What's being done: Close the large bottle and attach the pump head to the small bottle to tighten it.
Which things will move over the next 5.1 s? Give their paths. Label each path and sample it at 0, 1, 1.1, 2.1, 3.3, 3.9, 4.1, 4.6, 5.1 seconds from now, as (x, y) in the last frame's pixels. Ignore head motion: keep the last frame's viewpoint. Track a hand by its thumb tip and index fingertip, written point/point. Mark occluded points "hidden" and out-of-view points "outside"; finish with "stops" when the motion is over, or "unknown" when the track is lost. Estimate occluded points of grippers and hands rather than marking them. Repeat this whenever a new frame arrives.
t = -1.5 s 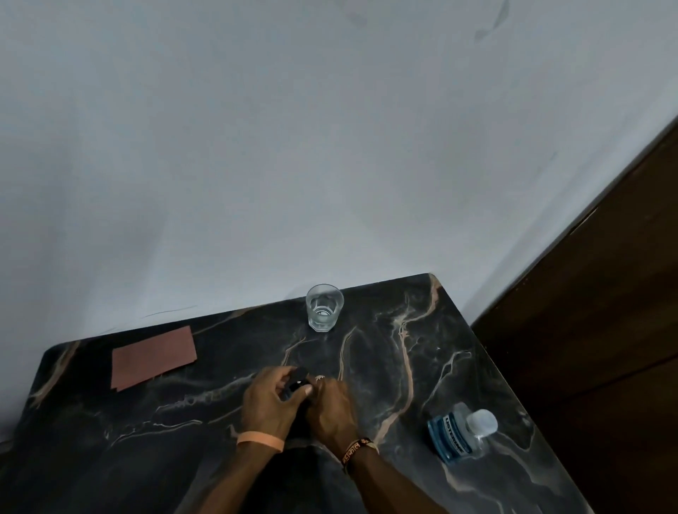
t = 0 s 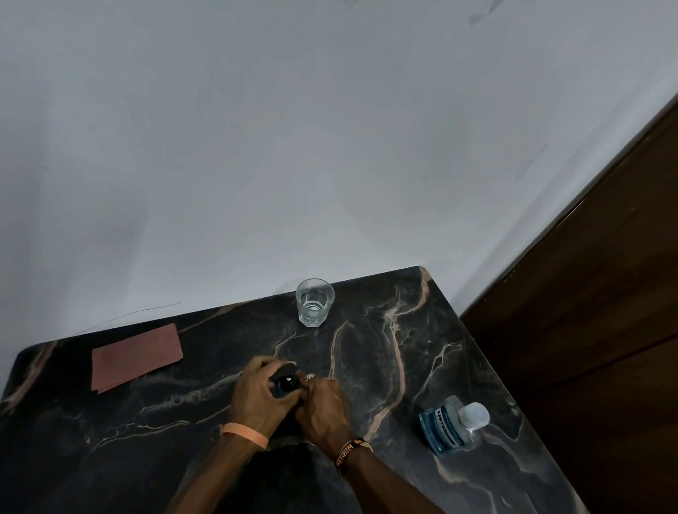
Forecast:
left hand: (299, 396)/(296, 366) (301, 395)/(293, 363) (300, 394)/(293, 364) (299, 395)/(293, 357) (301, 396)/(292, 359) (301, 395)/(292, 359) (301, 392)/(293, 360) (299, 393)/(291, 358) (300, 395)/(287, 352)

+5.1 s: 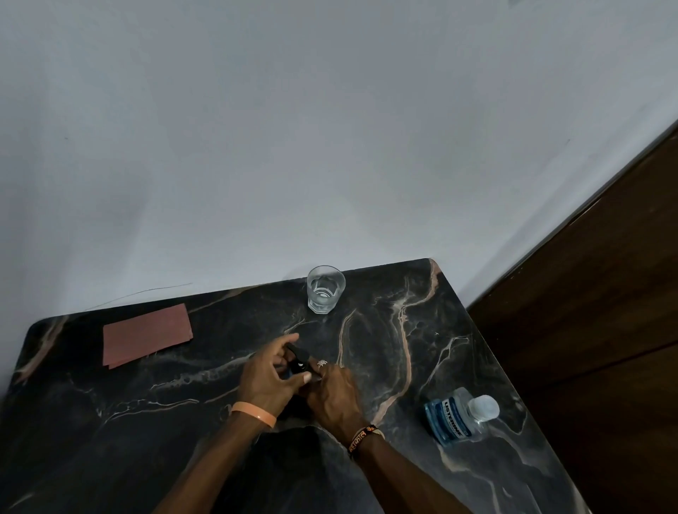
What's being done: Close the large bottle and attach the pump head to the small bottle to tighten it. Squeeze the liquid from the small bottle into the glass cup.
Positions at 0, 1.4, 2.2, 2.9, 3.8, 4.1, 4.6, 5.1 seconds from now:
clear glass cup: (325, 289) (325, 289) (325, 289) (326, 284) (383, 363) (359, 467) (337, 496) (337, 492)
left hand: (310, 380)/(299, 337) (310, 392)/(291, 343) (341, 413)/(345, 386) (324, 304)/(300, 285) (374, 397)/(377, 350) outside/(347, 453) outside/(308, 482) outside/(272, 456)
right hand: (301, 377)/(297, 368) (300, 398)/(321, 346) (350, 383)/(348, 378) (332, 304)/(334, 279) (391, 411)/(396, 349) outside/(372, 445) outside/(350, 482) outside/(383, 453)

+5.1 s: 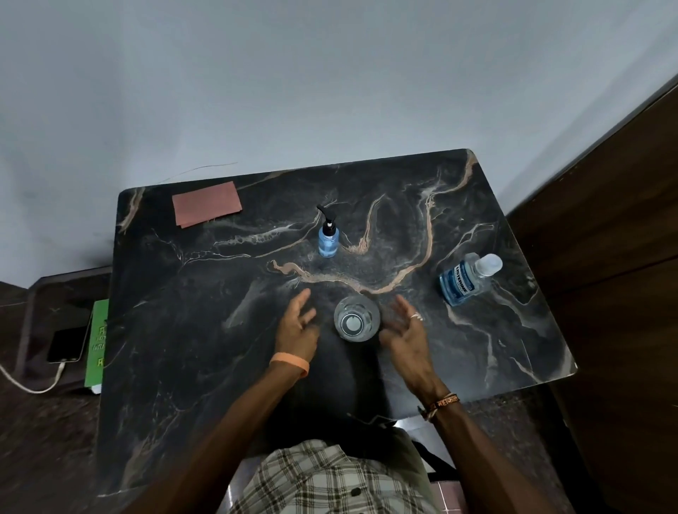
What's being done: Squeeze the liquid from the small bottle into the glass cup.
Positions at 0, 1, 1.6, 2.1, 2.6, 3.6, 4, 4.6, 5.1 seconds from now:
small blue bottle with black pump: (328, 236) (329, 235) (362, 230) (402, 343) (387, 354) (385, 353) stops
left hand: (311, 331)/(307, 291) (314, 266)/(316, 239) (335, 265)/(336, 229) (376, 357)/(341, 295) (374, 340)/(343, 297) stops
right hand: (380, 340)/(395, 297) (326, 253)/(328, 233) (351, 234)/(359, 224) (390, 359)/(418, 297) (374, 359)/(389, 308) (372, 362)/(384, 308) (370, 362)/(377, 310) stops

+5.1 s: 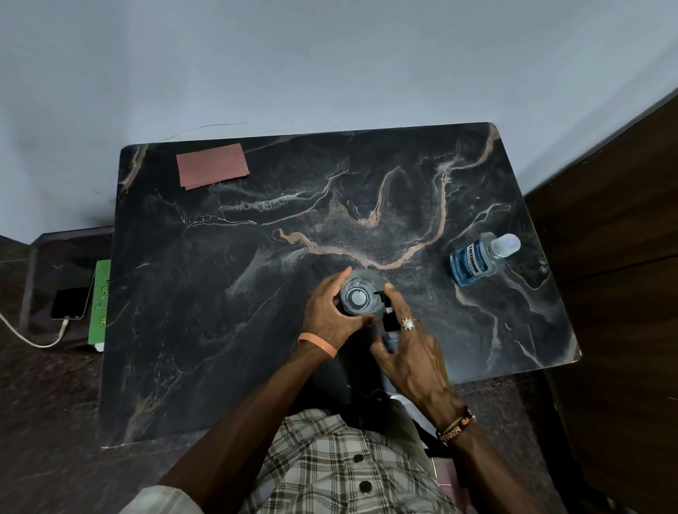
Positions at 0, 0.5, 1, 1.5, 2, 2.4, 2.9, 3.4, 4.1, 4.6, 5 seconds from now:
small blue bottle with black pump: (391, 326) (389, 326) (405, 312) (413, 311) (418, 317) (426, 312) stops
clear glass cup: (361, 294) (362, 293) (363, 293) (363, 293) (363, 292) (363, 293) (357, 280) (362, 253) (366, 243) (371, 233) (370, 169)
left hand: (380, 315)/(351, 268) (378, 316)/(351, 269) (378, 320)/(351, 267) (378, 322)/(352, 269) (377, 322)/(352, 269) (367, 325)/(343, 268) (360, 298)/(345, 254) (368, 284)/(356, 233) (375, 275)/(355, 223) (374, 265)/(371, 211) (378, 197)/(364, 156)
right hand: (375, 336)/(388, 283) (373, 337)/(385, 284) (385, 318)/(425, 276) (387, 310)/(416, 281) (392, 316)/(418, 293) (395, 338)/(419, 301) (364, 319)/(371, 272) (355, 288)/(376, 239) (357, 272)/(387, 229) (352, 257)/(379, 217) (354, 196)/(374, 160)

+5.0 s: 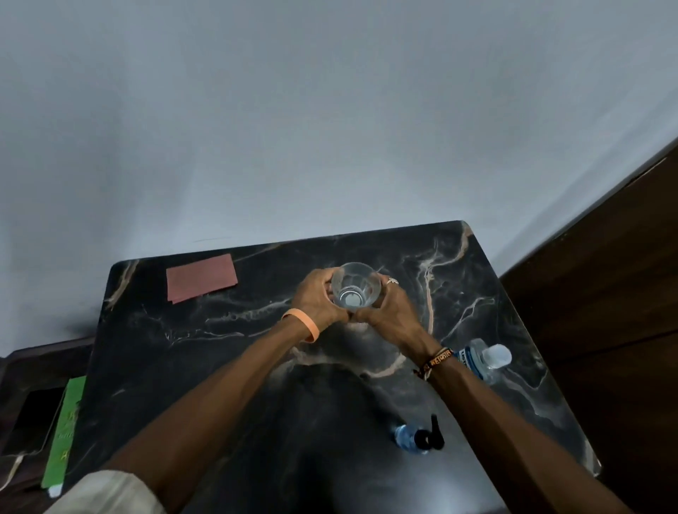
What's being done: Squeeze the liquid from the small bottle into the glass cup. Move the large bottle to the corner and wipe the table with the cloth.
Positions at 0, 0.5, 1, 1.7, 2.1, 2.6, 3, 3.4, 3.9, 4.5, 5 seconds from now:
clear glass cup: (355, 288) (353, 238) (348, 241) stops
left hand: (365, 315)/(348, 276) (360, 262)/(345, 227) (353, 262)/(349, 230) (327, 271)/(315, 233) (358, 280)/(359, 252) (449, 303)/(463, 285) (483, 367)/(494, 329) (492, 379)/(499, 345) (499, 370)/(499, 343) (447, 376)/(456, 352) (448, 377)/(462, 358)
right hand: (341, 317)/(358, 280) (345, 262)/(347, 235) (337, 258)/(343, 237) (363, 269)/(383, 236) (386, 288)/(412, 252) (457, 297)/(475, 271) (555, 351)/(565, 316) (481, 384)/(501, 353) (475, 374)/(486, 358) (467, 384)/(483, 360) (468, 370)/(477, 360)

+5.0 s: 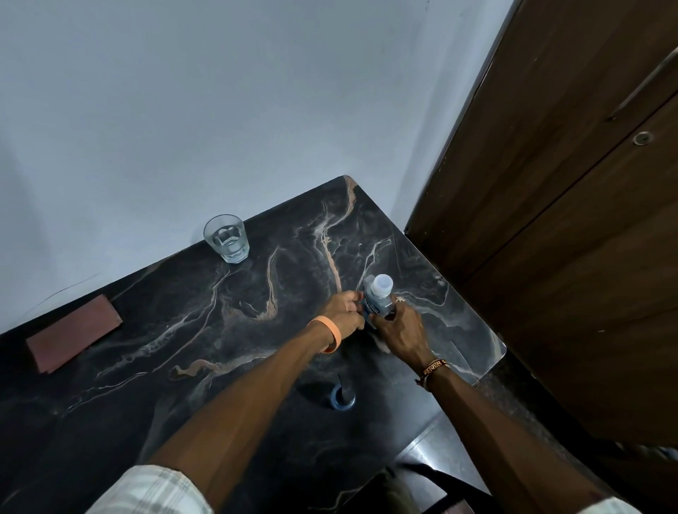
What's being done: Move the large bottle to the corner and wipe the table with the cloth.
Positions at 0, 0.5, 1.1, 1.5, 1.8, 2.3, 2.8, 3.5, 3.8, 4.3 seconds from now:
large Listerine mouthwash bottle: (377, 300) (360, 247) (322, 197) (316, 187) stops
left hand: (357, 327)/(367, 304) (340, 278)/(353, 252) (313, 228)/(316, 206) (309, 222)/(308, 196) (309, 224)/(308, 198) (307, 268)/(310, 250) (310, 386)/(320, 353) (343, 408)/(345, 381) stops
right hand: (372, 314)/(379, 301) (354, 263)/(361, 257) (320, 212)/(327, 208) (314, 203)/(320, 199) (315, 203)/(322, 197) (351, 241)/(355, 221) (371, 366)/(356, 345) (338, 407)/(339, 388) (337, 406)/(340, 390) (338, 408)/(344, 392)

